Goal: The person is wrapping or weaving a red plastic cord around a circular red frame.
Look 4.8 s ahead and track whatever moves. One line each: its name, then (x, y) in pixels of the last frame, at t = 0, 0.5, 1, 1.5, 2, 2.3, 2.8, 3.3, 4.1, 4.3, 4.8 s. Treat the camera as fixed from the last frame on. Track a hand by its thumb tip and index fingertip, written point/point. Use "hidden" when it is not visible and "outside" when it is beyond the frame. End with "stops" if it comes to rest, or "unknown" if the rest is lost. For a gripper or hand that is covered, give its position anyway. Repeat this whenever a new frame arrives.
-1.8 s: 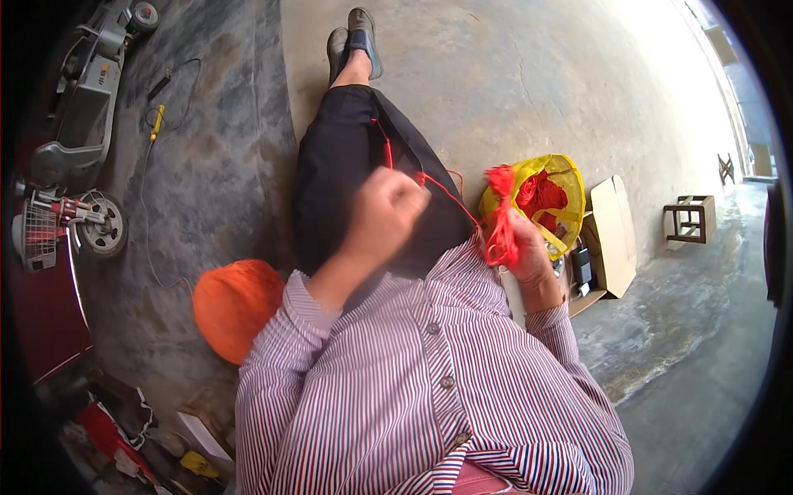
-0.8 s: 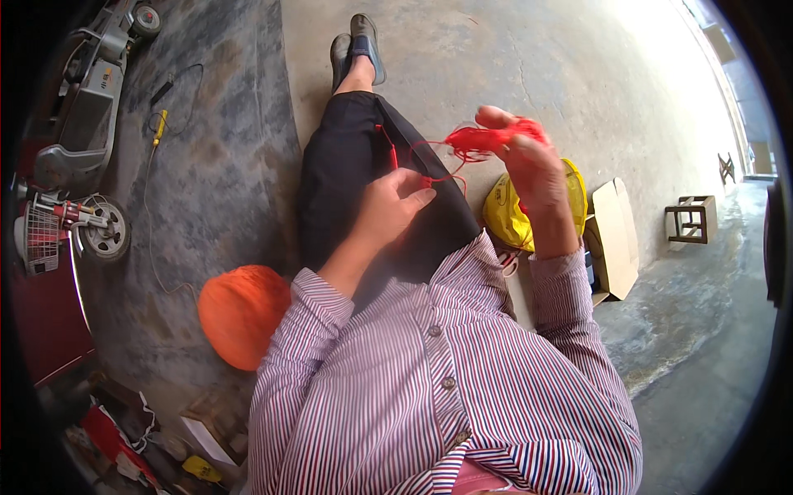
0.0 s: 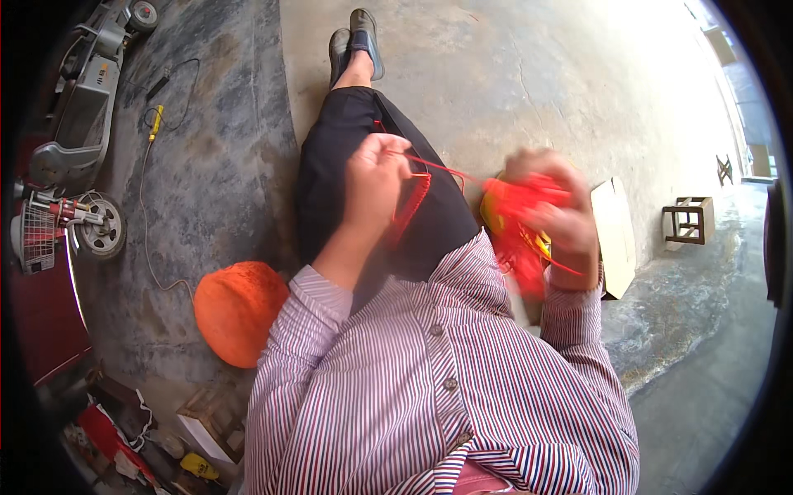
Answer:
bundle of red plastic cord: (523, 217) (407, 161) (566, 187) (465, 224) (385, 174) (495, 154) (555, 207) (484, 181) (490, 182) (484, 203) (440, 170)
red-wrapped ring frame with black metal bars: (401, 171) (403, 167) (403, 166) (409, 172) (401, 166) (403, 167) (407, 145) stops
left hand: (402, 147)/(407, 145) (390, 135)/(401, 147) (405, 147)/(412, 167) (468, 214)/(469, 200) (400, 171)/(403, 158) (421, 181)/(421, 177) (425, 193)/(421, 192) (425, 191)/(425, 186) (430, 191)/(430, 187) (432, 191)/(429, 181) (406, 151)/(405, 162)
right hand: (520, 211)/(516, 196) (427, 162)/(425, 148) (584, 168)/(567, 169) (478, 210)/(450, 221) (422, 172)/(419, 155) (522, 151)/(515, 151) (556, 183)/(556, 188) (468, 164)/(464, 156) (478, 178)/(475, 166) (473, 213)/(464, 189) (439, 177)/(436, 162)

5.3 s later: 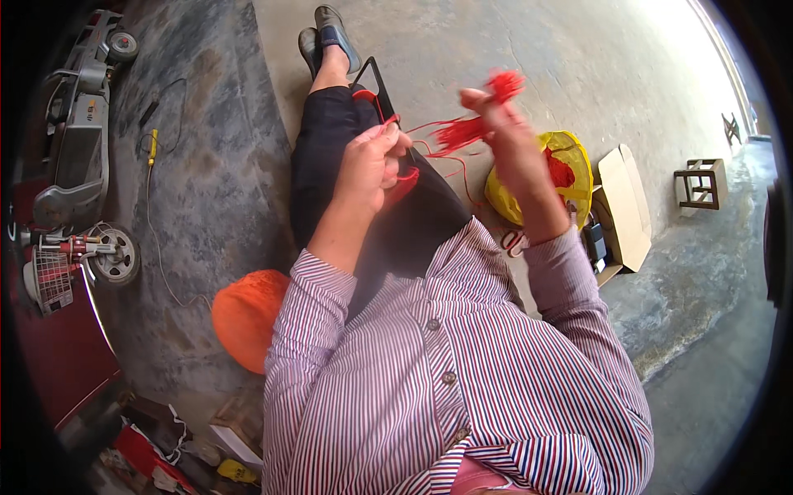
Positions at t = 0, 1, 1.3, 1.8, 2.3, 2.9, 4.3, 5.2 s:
bundle of red plastic cord: (481, 114) (464, 214) (383, 160) (495, 144) (451, 165) (489, 183) (550, 189) (420, 147)
left hand: (396, 124)/(404, 141) (455, 212)/(456, 196) (372, 148)/(380, 137) (413, 170)/(414, 167) (420, 176)/(423, 176) (431, 163)/(418, 150) (393, 142)/(398, 165) (399, 157)/(393, 151)
right hand: (494, 112)/(479, 105) (473, 205)/(439, 231) (439, 144)/(428, 148) (514, 142)/(515, 146) (443, 157)/(437, 136) (485, 195)/(466, 169) (556, 177)/(543, 180) (418, 161)/(421, 145)

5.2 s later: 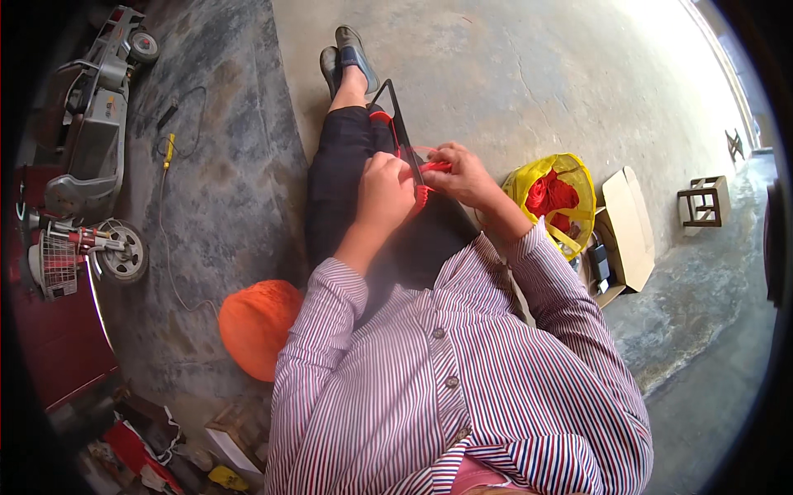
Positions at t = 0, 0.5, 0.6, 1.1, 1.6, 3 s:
bundle of red plastic cord: (431, 167) (545, 284) (533, 317) (437, 187) (436, 151) (409, 175)
left hand: (411, 175)/(405, 170) (431, 203)/(426, 200) (434, 204)/(427, 199) (401, 171)/(405, 174) (403, 148)/(411, 165) (396, 179)/(397, 175)
right hand: (428, 180)/(432, 165) (591, 236)/(556, 241) (590, 267)/(551, 268) (447, 189)/(445, 176) (442, 154)/(432, 146) (421, 190)/(419, 178)

